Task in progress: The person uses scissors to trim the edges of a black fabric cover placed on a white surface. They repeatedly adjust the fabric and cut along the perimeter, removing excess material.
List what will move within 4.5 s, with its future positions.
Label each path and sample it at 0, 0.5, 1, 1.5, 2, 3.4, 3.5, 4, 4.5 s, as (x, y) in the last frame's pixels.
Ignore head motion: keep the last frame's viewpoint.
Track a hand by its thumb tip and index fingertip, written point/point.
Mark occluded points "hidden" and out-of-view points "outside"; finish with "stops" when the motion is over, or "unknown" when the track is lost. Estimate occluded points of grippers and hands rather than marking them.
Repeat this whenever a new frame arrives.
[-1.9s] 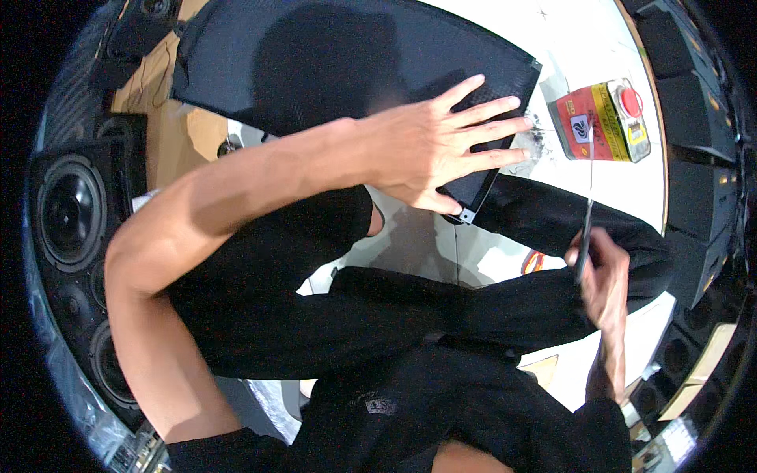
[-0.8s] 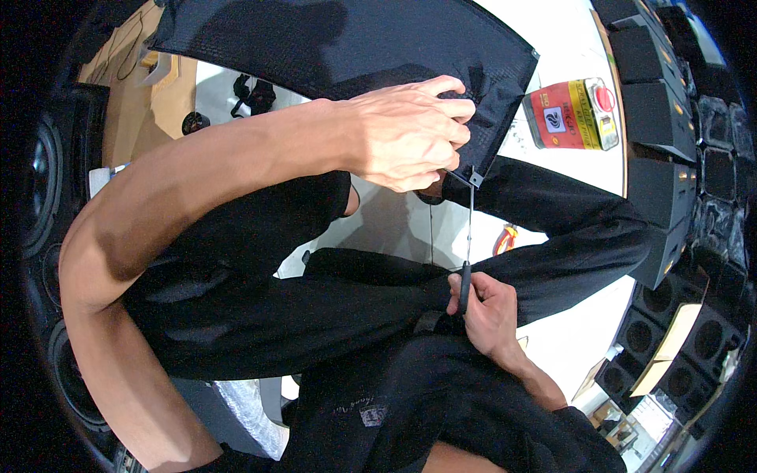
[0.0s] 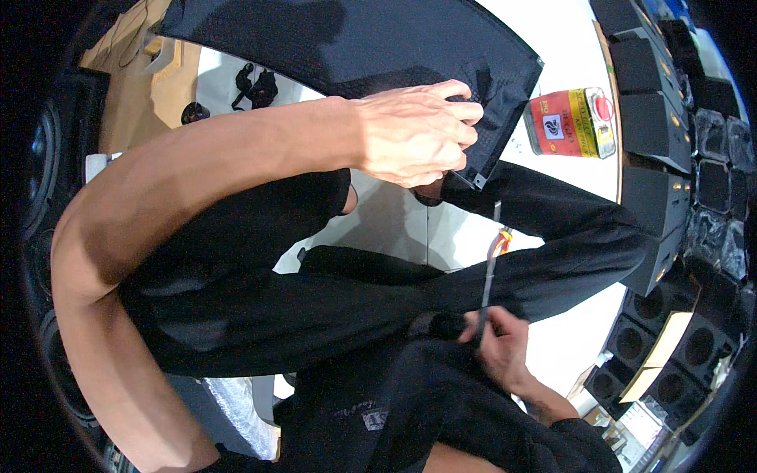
black-handled scissors: (487, 287) (574, 131) (531, 119) (533, 110) (525, 94) (632, 118) (629, 112) (609, 105) (607, 103)
black fabric-covered speaker grille: (364, 35) (385, 43) (390, 51) (382, 49) (357, 48) (360, 43) (347, 45) (335, 50) (334, 46)
left hand: (432, 174)/(438, 164) (431, 174)/(440, 158) (432, 167)/(441, 157) (432, 166)/(438, 158) (427, 172)/(434, 158) (373, 9)/outside outside outside outside
right hand: (478, 315)/(469, 316) (593, 128)/(589, 105) (555, 94)/(539, 82) (557, 83)/(546, 71) (548, 66)/(544, 57) (620, 131)/(620, 134) (623, 133)/(621, 131) (608, 135)/(608, 137) (604, 135)/(606, 140)

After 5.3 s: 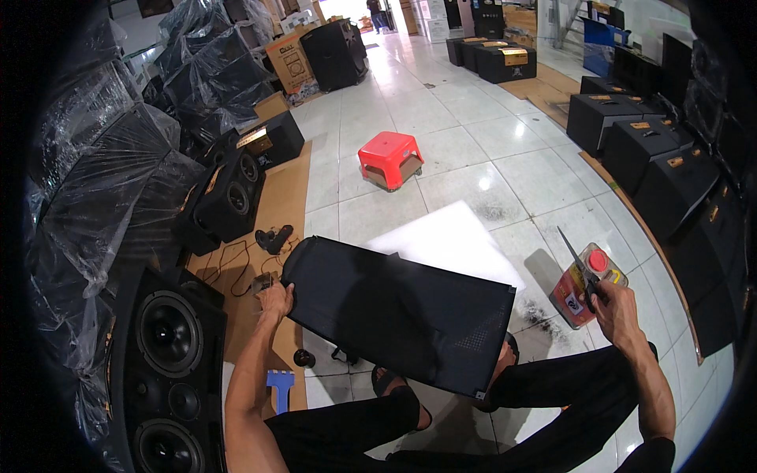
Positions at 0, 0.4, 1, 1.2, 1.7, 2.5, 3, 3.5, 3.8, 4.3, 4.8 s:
black-handled scissors: (583, 270) (583, 271) (583, 271) (583, 271) (584, 270) (585, 258) (596, 327) (566, 361) (570, 345) stops
black fabric-covered speaker grille: (395, 315) (396, 315) (397, 315) (397, 314) (408, 294) (425, 296) (424, 294) (429, 291) (427, 292) (435, 290) (441, 288)
left hand: (290, 283)/(276, 284) (288, 288)/(278, 282) (281, 297)/(279, 289) (281, 297)/(278, 291) (291, 317)/(283, 310) (461, 341)/(456, 327) (463, 347)/(457, 338) (492, 339)/(489, 339) (490, 339)/(489, 339) (488, 341)/(481, 335) (495, 341)/(492, 337)
right hand: (593, 298)/(600, 298) (593, 300)/(600, 300) (593, 301)/(600, 300) (594, 301)/(601, 301) (595, 296)/(598, 294) (598, 285)/(601, 280) (594, 344)/(595, 347) (589, 369)/(590, 358) (593, 352)/(600, 340) (590, 350)/(589, 328) (594, 347)/(594, 324)

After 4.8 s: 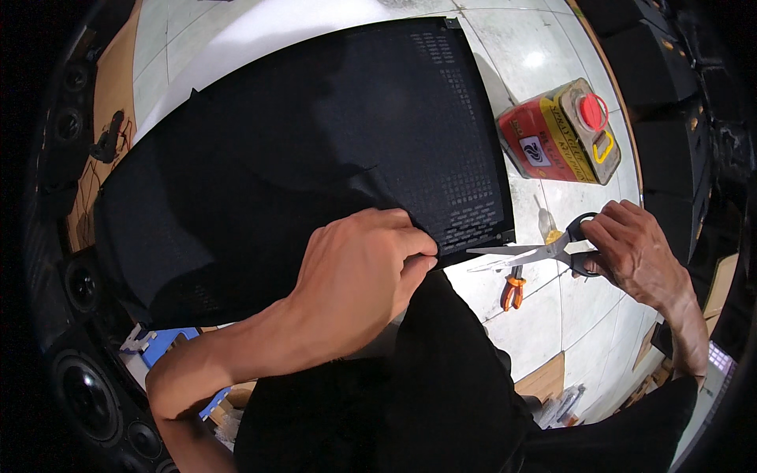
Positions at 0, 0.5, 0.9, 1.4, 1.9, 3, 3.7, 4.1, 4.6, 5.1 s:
black-handled scissors: (551, 251) (544, 249) (526, 239) (512, 240) (505, 237) stops
left hand: (428, 266)/(419, 251) (426, 258)/(423, 252) (425, 256)/(421, 252) (420, 256)/(418, 253) (422, 252)/(421, 247) (402, 264)/(396, 262) (401, 264)/(394, 263) (399, 265)/(394, 266) (416, 268)/(400, 259) (411, 260)/(401, 259)
right hand: (581, 268)/(589, 236) (584, 259)/(588, 238) (566, 246)/(566, 221) (549, 230)/(556, 220) (547, 222)/(547, 213) (547, 224)/(561, 223) (537, 236)/(558, 229) (545, 241)/(560, 235) (548, 235)/(558, 227) (546, 228)/(556, 221)

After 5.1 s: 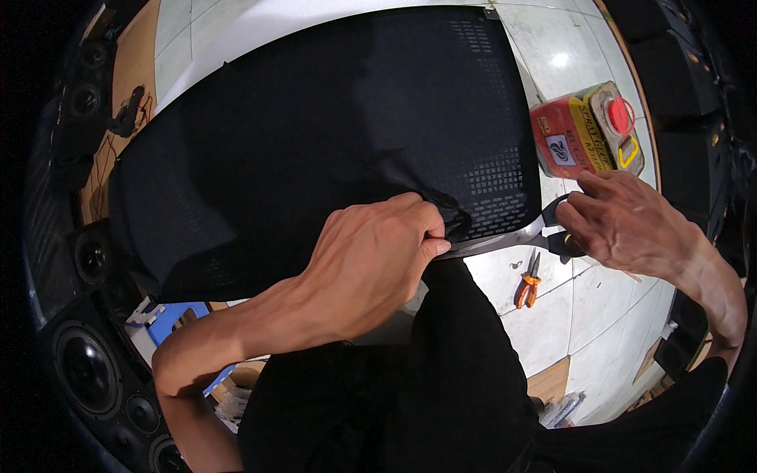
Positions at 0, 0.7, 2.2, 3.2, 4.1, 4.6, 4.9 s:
black-handled scissors: (526, 235) (521, 236) (509, 241) (507, 230) (494, 235) stops
black fabric-covered speaker grille: (324, 142) (321, 141) (294, 150) (266, 172) (260, 171) stops
left hand: (435, 246)/(425, 245) (431, 236)/(421, 233) (404, 271)/(392, 250) (406, 244)/(399, 247) (409, 238)/(400, 243) (378, 258)/(363, 242) (372, 269)/(363, 257)
right hand: (570, 225)/(579, 220) (564, 230)/(575, 214) (554, 255)/(560, 226) (565, 243)/(556, 221) (544, 244)/(543, 226) (556, 238)/(551, 220) (556, 246)/(550, 229)

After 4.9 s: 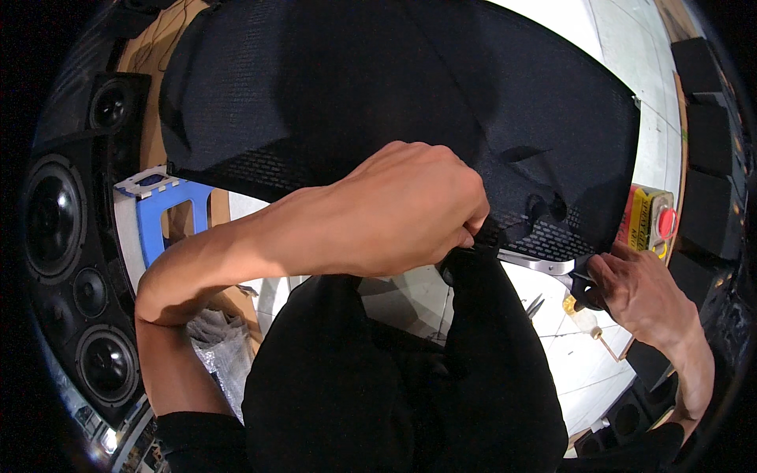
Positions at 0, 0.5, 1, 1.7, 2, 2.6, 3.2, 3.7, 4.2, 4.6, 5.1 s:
black-handled scissors: (554, 267) (553, 266) (550, 263) (536, 255) (541, 258) (540, 253) (533, 258) (520, 254) (517, 250) (520, 254) (511, 252)
black fabric-covered speaker grille: (400, 95) (397, 92) (391, 94) (383, 97) (390, 91) (380, 92) (389, 88) (385, 91) (374, 93) stops
left hand: (467, 244)/(459, 230) (458, 233)/(445, 228) (457, 236)/(447, 230) (453, 233)/(442, 227) (459, 232)/(446, 227) (460, 234)/(447, 228) (460, 232)/(450, 227) (460, 231)/(447, 225) (456, 230)/(448, 213) (414, 236)/(403, 216) (414, 224)/(403, 216)
right hand: (596, 292)/(599, 277) (595, 297)/(599, 279) (590, 295)/(595, 273) (576, 282)/(581, 261) (578, 281)/(586, 262) (581, 281)/(589, 264) (571, 284)/(583, 268) (557, 280)/(570, 265) (557, 282)/(570, 263) (560, 286)/(571, 266) (551, 282)/(566, 264)

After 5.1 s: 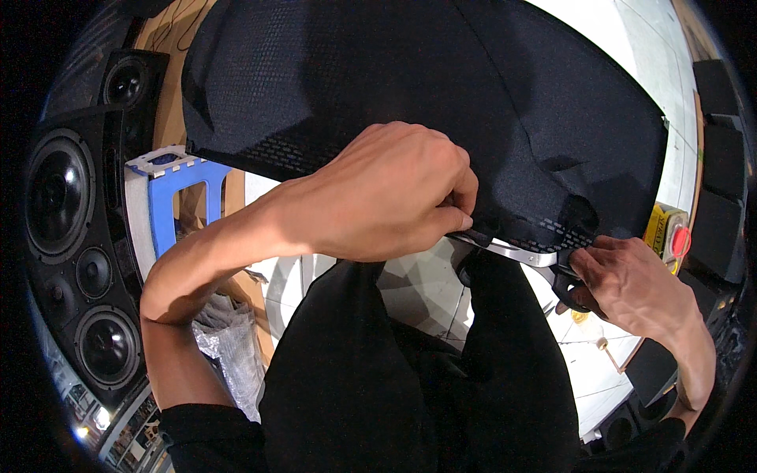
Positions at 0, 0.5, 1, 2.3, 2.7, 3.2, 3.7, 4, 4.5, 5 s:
black-handled scissors: (539, 259) (533, 255) (531, 251) (515, 245) (510, 243) (508, 241) (507, 243) (506, 240) stops
black fabric-covered speaker grille: (426, 83) (423, 83) (421, 80) (411, 82) (416, 79) (412, 80) stops
left hand: (452, 224)/(440, 214) (455, 220)/(442, 211) (459, 214)/(448, 202) (408, 216)/(400, 192) (408, 208)/(398, 195) (410, 205)/(401, 197) (407, 214)/(396, 196) (409, 208)/(397, 198) (408, 205)/(397, 193) (410, 201)/(401, 185)
right hand: (575, 292)/(590, 276) (572, 290)/(579, 272) (570, 291)/(582, 268) (558, 277)/(569, 260) (549, 282)/(565, 262) (549, 281)/(564, 258) (548, 277)/(564, 261) (547, 282)/(563, 258) (549, 269)/(559, 247) (555, 270)/(563, 250)

